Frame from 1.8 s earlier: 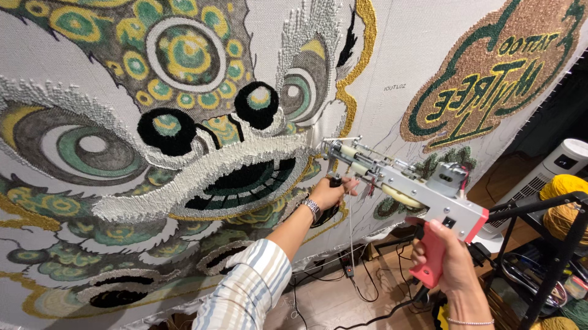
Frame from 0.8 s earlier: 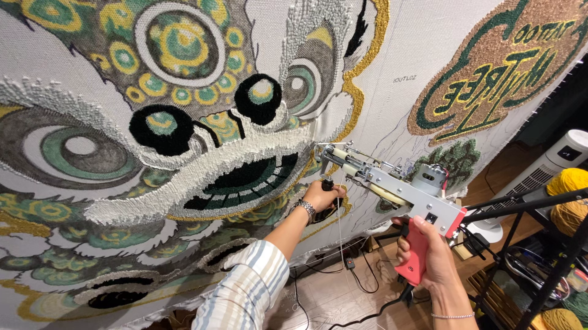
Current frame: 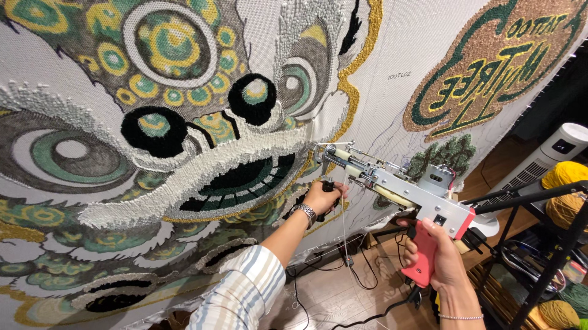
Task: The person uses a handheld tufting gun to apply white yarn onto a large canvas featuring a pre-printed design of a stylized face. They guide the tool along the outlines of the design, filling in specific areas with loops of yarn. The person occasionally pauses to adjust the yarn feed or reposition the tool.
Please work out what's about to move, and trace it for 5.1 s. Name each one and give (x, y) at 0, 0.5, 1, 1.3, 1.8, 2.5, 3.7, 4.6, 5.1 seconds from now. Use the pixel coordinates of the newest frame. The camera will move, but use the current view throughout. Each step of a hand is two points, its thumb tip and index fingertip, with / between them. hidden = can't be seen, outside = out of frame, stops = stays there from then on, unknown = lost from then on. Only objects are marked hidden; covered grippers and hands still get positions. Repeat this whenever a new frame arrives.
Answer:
silver tufting gun with pink handle: (407, 192) (434, 193) (387, 209) (406, 223) (383, 219) (398, 188) (410, 198) (388, 183) (365, 186)
white yarn strand: (345, 227) (366, 216) (465, 286) (479, 182) (452, 155) (334, 218) (336, 231) (330, 224) (314, 218)
left hand: (345, 188)/(346, 189) (364, 185)/(364, 183) (331, 192)/(325, 186) (343, 203)/(340, 200) (326, 200)/(321, 199) (336, 187)/(335, 190) (342, 189)/(344, 188) (331, 177)/(329, 178) (315, 167)/(306, 177)
right hand: (427, 221)/(414, 226) (383, 227)/(373, 211) (495, 304)/(502, 316) (514, 155)/(494, 154) (464, 120)/(452, 127) (459, 251)/(424, 226) (420, 226)/(411, 230) (395, 208)/(393, 211) (365, 212)/(367, 219)

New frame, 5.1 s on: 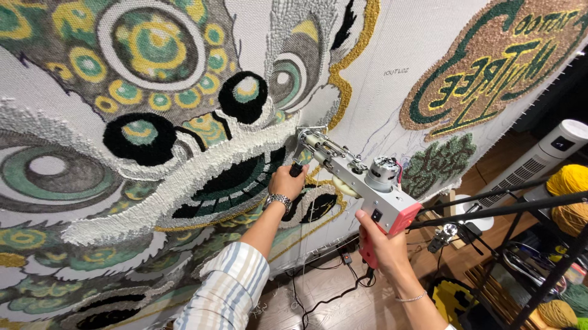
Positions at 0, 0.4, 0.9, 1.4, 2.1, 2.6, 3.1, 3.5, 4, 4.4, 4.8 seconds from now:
silver tufting gun with pink handle: (360, 186) (360, 183) (359, 182) (360, 176) (365, 168) (393, 176) (421, 185) (414, 194) (398, 196) (396, 199) (393, 199)
white yarn strand: (308, 220) (312, 220) (311, 218) (314, 213) (343, 219) (331, 213) (337, 226) (338, 232) (332, 237) (330, 239) (326, 240)
left hand: (307, 167)/(299, 176) (309, 163)/(301, 174) (307, 160)/(300, 171) (308, 155)/(299, 168) (313, 144)/(303, 161) (339, 161)/(336, 159) (352, 169)/(349, 176) (348, 182)/(345, 184) (335, 197)/(337, 198) stops
right hand: (360, 215)/(362, 222) (361, 214)/(365, 221) (359, 213)/(363, 220) (360, 207)/(364, 213) (367, 202)/(370, 209) (400, 212)/(395, 211) (440, 228)/(421, 221) (431, 235)/(414, 231) (417, 233)/(400, 235) (414, 234)/(395, 235) (412, 233)/(392, 234)

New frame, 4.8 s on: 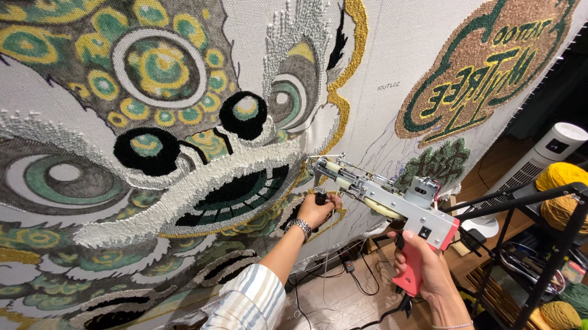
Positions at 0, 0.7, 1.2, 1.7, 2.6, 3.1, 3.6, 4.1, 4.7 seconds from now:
silver tufting gun with pink handle: (390, 202) (381, 192) (365, 189) (362, 195) (361, 189) (361, 185) (362, 182) (363, 177) (370, 176)
white yarn strand: (328, 243) (326, 236) (321, 231) (319, 229) (341, 225) (330, 217) (336, 227) hidden hidden
left hand: (333, 202)/(336, 204) (327, 195)/(327, 193) (326, 183)/(321, 186) (323, 188)/(317, 191) (320, 171)/(319, 176) (318, 166)/(318, 169) (318, 163)/(317, 167) (319, 155)/(320, 162) (326, 157)/(324, 157)
right hand: (408, 233)/(390, 235) (393, 222)/(380, 225) (370, 217)/(370, 221) (365, 220)/(369, 228) (364, 218)/(367, 224) (364, 214)/(367, 222) (364, 211)/(367, 217) (365, 206)/(369, 214) (374, 207)/(375, 213)

